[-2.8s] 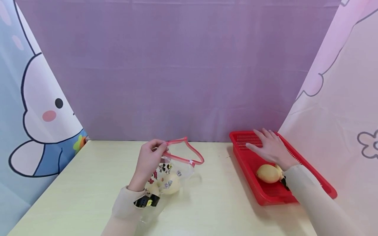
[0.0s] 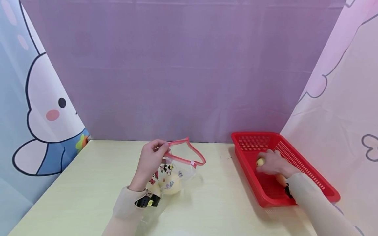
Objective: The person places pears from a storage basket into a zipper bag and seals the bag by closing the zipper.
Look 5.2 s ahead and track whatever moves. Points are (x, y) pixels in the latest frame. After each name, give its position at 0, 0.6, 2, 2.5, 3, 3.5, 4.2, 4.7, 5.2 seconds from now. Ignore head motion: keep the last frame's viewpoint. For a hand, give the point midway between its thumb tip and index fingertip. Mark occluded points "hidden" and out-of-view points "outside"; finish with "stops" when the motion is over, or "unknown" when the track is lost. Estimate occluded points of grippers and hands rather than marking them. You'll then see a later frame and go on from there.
yellow pear: (266, 164) (266, 155) (243, 145) (231, 145) (215, 145) (203, 148) (194, 151) (182, 168) (182, 168)
right hand: (256, 168) (256, 158) (236, 143) (223, 142) (208, 141) (197, 145) (186, 148) (186, 146) (192, 145)

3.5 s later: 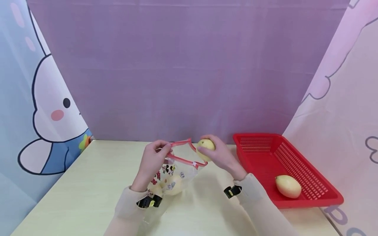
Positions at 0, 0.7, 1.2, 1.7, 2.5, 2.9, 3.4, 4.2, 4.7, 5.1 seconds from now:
yellow pear: (206, 149) (196, 151) (184, 169) stops
right hand: (199, 145) (188, 148) (188, 147) (194, 146) (215, 142) (226, 142) unknown

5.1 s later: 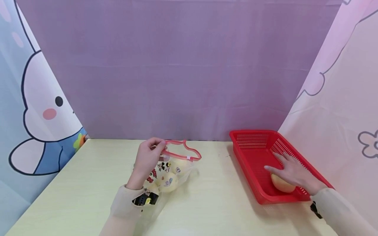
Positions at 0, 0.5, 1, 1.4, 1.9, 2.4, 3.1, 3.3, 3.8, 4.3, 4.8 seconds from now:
yellow pear: (283, 182) (283, 182) (283, 182) (285, 182) (286, 177) (284, 168) (274, 159) (268, 156) (256, 154) (241, 148) (228, 145)
right hand: (270, 163) (269, 172) (270, 182) (270, 179) (273, 176) (273, 166) (263, 156) (258, 154) (243, 150) (228, 140) (218, 137)

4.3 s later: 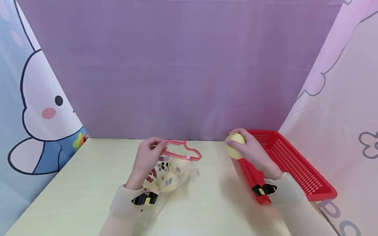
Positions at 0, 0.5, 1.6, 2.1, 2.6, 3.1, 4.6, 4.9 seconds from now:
yellow pear: (236, 146) (224, 142) (195, 149) (185, 154) (177, 156) (177, 167) (184, 171) (185, 173)
left hand: (164, 142) (166, 143) (167, 144) (167, 143) (164, 142) (163, 141) (167, 144) (182, 159)
right hand: (227, 139) (217, 136) (188, 140) (179, 147) (182, 149) (184, 144) (183, 149) (184, 148)

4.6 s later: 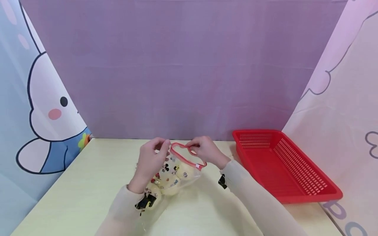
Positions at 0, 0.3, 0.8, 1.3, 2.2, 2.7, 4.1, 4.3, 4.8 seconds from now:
clear zipper bag with red seal: (170, 172) (170, 176) (165, 172) (176, 169) (182, 156) (192, 158) (191, 163) stops
yellow pear: (186, 171) (187, 173) hidden hidden (200, 160) (211, 162) (211, 169) stops
left hand: (169, 144) (184, 159) (199, 175) (185, 162) (150, 134) (153, 135) (156, 137) stops
right hand: (186, 149) (186, 148) (188, 148) (200, 149) (219, 133) (233, 130) (234, 135) (230, 136) (201, 139)

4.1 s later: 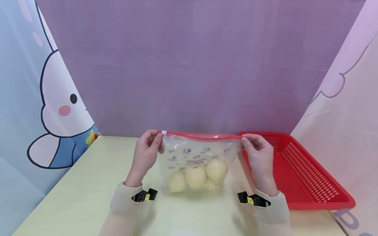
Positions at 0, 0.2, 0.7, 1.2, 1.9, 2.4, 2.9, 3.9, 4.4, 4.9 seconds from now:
left hand: (162, 136) (162, 137) (162, 138) (165, 138) (166, 139) (169, 141) (169, 141) (167, 141) (166, 140) (163, 139)
right hand: (242, 137) (238, 138) (208, 140) (180, 134) (166, 138) (172, 140) (171, 140) (184, 138) (187, 138) (194, 137)

